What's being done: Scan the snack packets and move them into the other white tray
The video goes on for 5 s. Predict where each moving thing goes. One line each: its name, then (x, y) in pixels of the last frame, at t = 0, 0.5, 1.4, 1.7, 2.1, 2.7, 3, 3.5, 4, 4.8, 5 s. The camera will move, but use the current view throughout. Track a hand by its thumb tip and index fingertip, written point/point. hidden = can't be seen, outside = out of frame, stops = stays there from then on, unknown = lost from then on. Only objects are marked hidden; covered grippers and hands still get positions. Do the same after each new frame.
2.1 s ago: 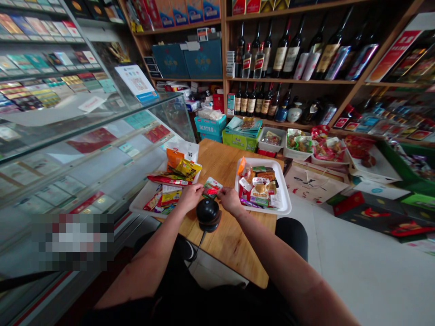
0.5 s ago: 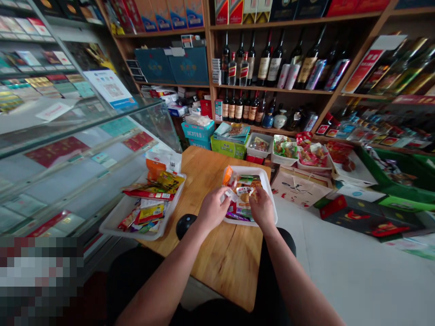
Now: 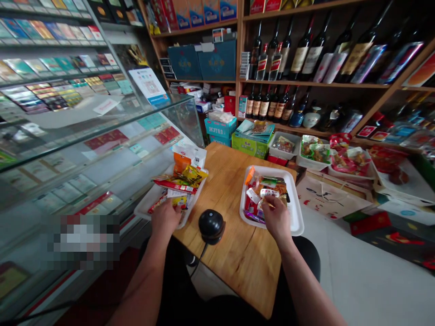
yellow snack packet with red edge: (178, 200) (176, 200) (202, 209) (209, 203) (212, 192) (214, 194) (213, 196) (215, 196) (216, 195) (263, 195) (270, 197)
left hand: (180, 205)/(177, 203) (171, 202)/(169, 198) (187, 222)/(187, 211) (196, 215)/(195, 205) (199, 201)/(201, 199) (199, 200)/(203, 197) (200, 202)/(203, 200) (202, 201)/(204, 200) (203, 200)/(205, 199) (252, 199)/(256, 191) (258, 200)/(261, 186)
right hand: (264, 203)/(264, 198) (254, 205)/(252, 199) (214, 218)/(212, 220) (219, 211)/(220, 217) (221, 201)/(221, 205) (223, 204)/(221, 209) (223, 206)/(220, 209) (225, 205)/(222, 207) (227, 204)/(224, 207) (278, 205)/(273, 195) (290, 211)/(290, 192)

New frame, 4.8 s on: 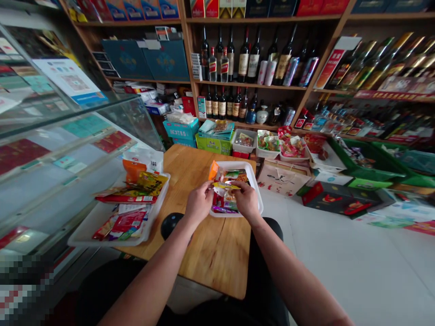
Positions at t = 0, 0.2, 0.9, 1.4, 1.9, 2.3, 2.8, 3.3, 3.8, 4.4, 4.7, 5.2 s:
thin green and blue snack stick: hidden hidden hidden hidden (128, 226) (107, 221) (135, 216) (158, 206) (166, 206) (165, 209) (165, 210) (170, 212)
left hand: (212, 190)/(215, 182) (218, 190)/(219, 177) (204, 274)/(210, 274) (187, 282)/(192, 277) (123, 237)/(128, 235) (99, 224)/(106, 215) (123, 219)/(130, 211) (143, 211)/(152, 204) (155, 207)/(161, 202) (156, 206)/(162, 203) (157, 207)/(162, 204) (160, 211)/(166, 204)
right hand: (236, 191)/(231, 183) (247, 194)/(245, 177) (213, 256)/(211, 258) (210, 262)/(209, 263) (205, 259)/(206, 261) (197, 247)/(200, 248) (145, 220)/(147, 214) (167, 203)/(171, 206) (174, 206)/(176, 206) (172, 209)/(176, 215) (171, 210)/(176, 215) (176, 211)/(182, 213)

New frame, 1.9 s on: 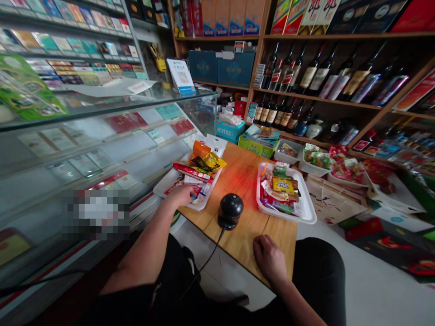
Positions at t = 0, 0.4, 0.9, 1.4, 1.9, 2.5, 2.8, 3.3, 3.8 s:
thin green and blue snack stick: (195, 192) (193, 180) (217, 182) (231, 181) (232, 184) (230, 186) (231, 186) (236, 189) (262, 190)
left hand: (190, 199)/(194, 199) (190, 180)/(192, 176) (210, 181)/(211, 177) (223, 180)/(225, 178) (227, 180)/(227, 179) (226, 181)/(227, 181) (226, 182)/(227, 182) (231, 185)/(233, 182) (230, 185)/(232, 183)
right hand: (257, 242)/(256, 245) (254, 228)/(254, 231) (227, 186)/(226, 183) (240, 180)/(239, 184) (240, 185)/(239, 187) (237, 188)/(239, 193) (237, 188)/(239, 194) (241, 190)/(243, 194) (270, 193)/(270, 196)

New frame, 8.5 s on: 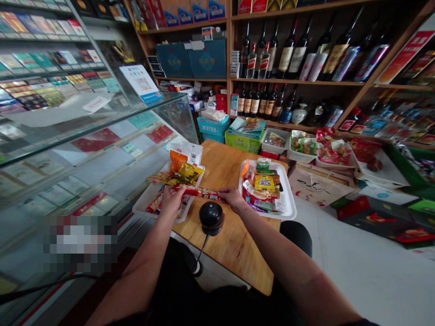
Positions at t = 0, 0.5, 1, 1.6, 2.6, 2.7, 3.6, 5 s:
long red snack packet: (200, 193) (216, 180) (255, 191) (252, 185) stops
black plum candy packet: hidden hidden hidden hidden (171, 177) (169, 173) (202, 174) (213, 185)
left hand: (186, 186)/(179, 185) (202, 177)/(196, 170) (246, 196)/(243, 189) (255, 202)/(251, 189) (173, 174)/(177, 171) (169, 170)/(170, 167) (200, 184)/(197, 186) (205, 186)/(205, 188)
right hand: (217, 194)/(218, 193) (238, 183)/(242, 179) (281, 186)/(282, 181) (267, 167)/(266, 160) (227, 191)/(223, 191) (224, 191)/(220, 191) (218, 185)/(220, 187) (225, 198)/(222, 202)

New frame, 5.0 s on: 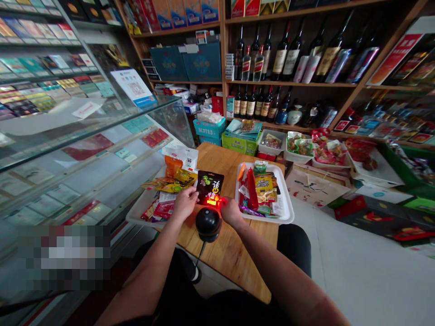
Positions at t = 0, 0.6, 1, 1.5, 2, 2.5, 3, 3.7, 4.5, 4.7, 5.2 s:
black plum candy packet: (209, 189) (240, 184) (278, 185) (291, 175) (279, 173) (265, 168) stops
black dome barcode scanner: (208, 224) (208, 224) (208, 224) (208, 224) (208, 224) (208, 224) (208, 224) (207, 228) (205, 235) stops
left hand: (201, 192)/(201, 193) (234, 189)/(231, 184) (275, 191)/(274, 180) (295, 188)/(296, 185) (295, 181)/(296, 186) (293, 230)/(293, 230) (233, 269)/(234, 271) (201, 251)/(201, 232) (176, 227)/(173, 219) (173, 200)/(172, 198) (172, 189)/(172, 190)
right hand: (222, 203)/(219, 207) (250, 200)/(252, 206) (284, 199)/(284, 206) (296, 189)/(295, 191) (287, 187)/(286, 189) (291, 203)/(294, 196) (283, 198)/(283, 190) (220, 250)/(218, 228) (223, 252)/(218, 238) (223, 251)/(218, 240) (223, 251)/(218, 242)

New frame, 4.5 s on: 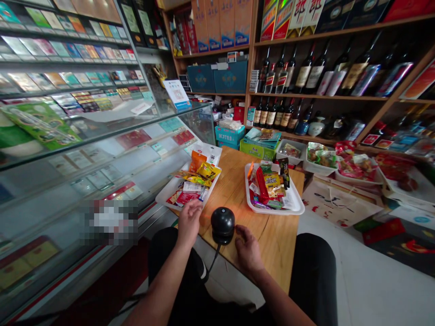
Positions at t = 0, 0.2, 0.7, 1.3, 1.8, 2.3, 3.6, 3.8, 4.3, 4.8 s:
bright yellow candy packet: (209, 173) (209, 173) (209, 173) (195, 189) (216, 191) (232, 183) (228, 181) (236, 178) (270, 179) (283, 186)
left hand: (202, 208)/(199, 202) (199, 186)/(197, 185) (197, 179)/(197, 179) (188, 191)/(187, 186) (217, 202)/(216, 200) (223, 194)/(221, 193) (218, 186)/(220, 187) (227, 182)/(227, 180) (266, 181)/(266, 181) (283, 190)/(282, 189)
right hand: (240, 241)/(236, 227) (240, 240)/(236, 230) (240, 239)/(237, 231) (248, 224)/(244, 223) (218, 219)/(223, 195) (241, 192)/(240, 188) (240, 193)/(236, 194) (251, 187)/(246, 186) (289, 185)/(285, 182) (298, 190)/(296, 188)

